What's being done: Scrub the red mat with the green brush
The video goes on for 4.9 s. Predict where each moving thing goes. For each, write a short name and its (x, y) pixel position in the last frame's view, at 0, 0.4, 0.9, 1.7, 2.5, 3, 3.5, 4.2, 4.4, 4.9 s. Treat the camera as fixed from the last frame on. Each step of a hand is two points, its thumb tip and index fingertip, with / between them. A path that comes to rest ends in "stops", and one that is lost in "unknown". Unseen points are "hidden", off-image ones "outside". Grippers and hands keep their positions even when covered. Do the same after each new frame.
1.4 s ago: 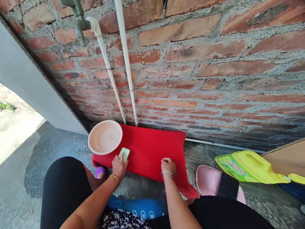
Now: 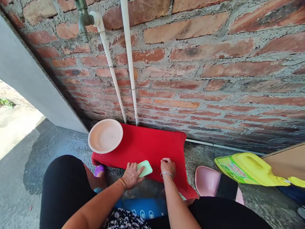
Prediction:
green scrub brush: (144, 169) (144, 173) (139, 166) (133, 157) (145, 169) (140, 169) (135, 174) (141, 169) (142, 167) (153, 168)
left hand: (141, 175)/(141, 164) (141, 179)/(142, 168) (138, 173)/(137, 163) (135, 164)/(132, 156) (144, 176)/(143, 165) (140, 164)/(144, 170) (137, 166)/(134, 168) (127, 157)/(125, 159) (124, 163)/(121, 159) (129, 163)/(127, 159)
right hand: (163, 160)/(163, 159) (163, 160)/(163, 159) (163, 160)/(162, 159) (163, 160)/(162, 159) (162, 160)/(162, 159) (150, 152)/(150, 153) (135, 164)/(132, 166) unknown

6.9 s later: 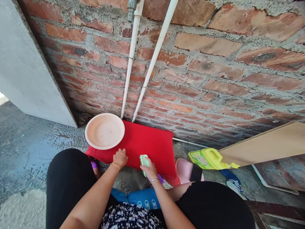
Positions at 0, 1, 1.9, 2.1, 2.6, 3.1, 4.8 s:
green scrub brush: (145, 164) (162, 162) (146, 150) (136, 150) (146, 146) (165, 152) hidden
left hand: (128, 158)/(125, 152) (125, 160)/(118, 152) unknown
right hand: (141, 164)/(143, 156) (157, 162)/(163, 159) (144, 153)/(147, 147) (135, 155)/(137, 147) (143, 151)/(147, 145) (159, 151)/(164, 150) unknown

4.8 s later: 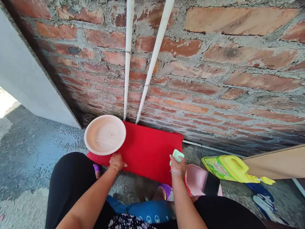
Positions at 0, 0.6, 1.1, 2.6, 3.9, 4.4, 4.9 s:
green scrub brush: hidden (152, 144) (138, 143) (170, 145) (170, 153) (173, 158) (166, 155)
left hand: (125, 166)/(119, 157) (126, 166)/(119, 157) (126, 166)/(119, 157) (126, 166)/(119, 157) (127, 167)/(124, 160) (106, 138)/(105, 139) (131, 131)/(127, 138)

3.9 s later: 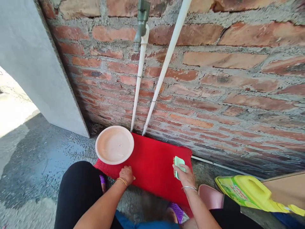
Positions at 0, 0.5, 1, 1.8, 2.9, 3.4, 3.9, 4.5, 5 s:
green scrub brush: (179, 167) (183, 172) (176, 168) (168, 164) (163, 154) (146, 146) (141, 141) (190, 155) (141, 144)
left hand: (135, 179)/(132, 171) (115, 147)/(115, 148) (140, 141)/(136, 148) (138, 169)/(136, 159) (136, 167)/(135, 157) stops
right hand: (174, 162)/(179, 164) (180, 168)/(183, 167) unknown

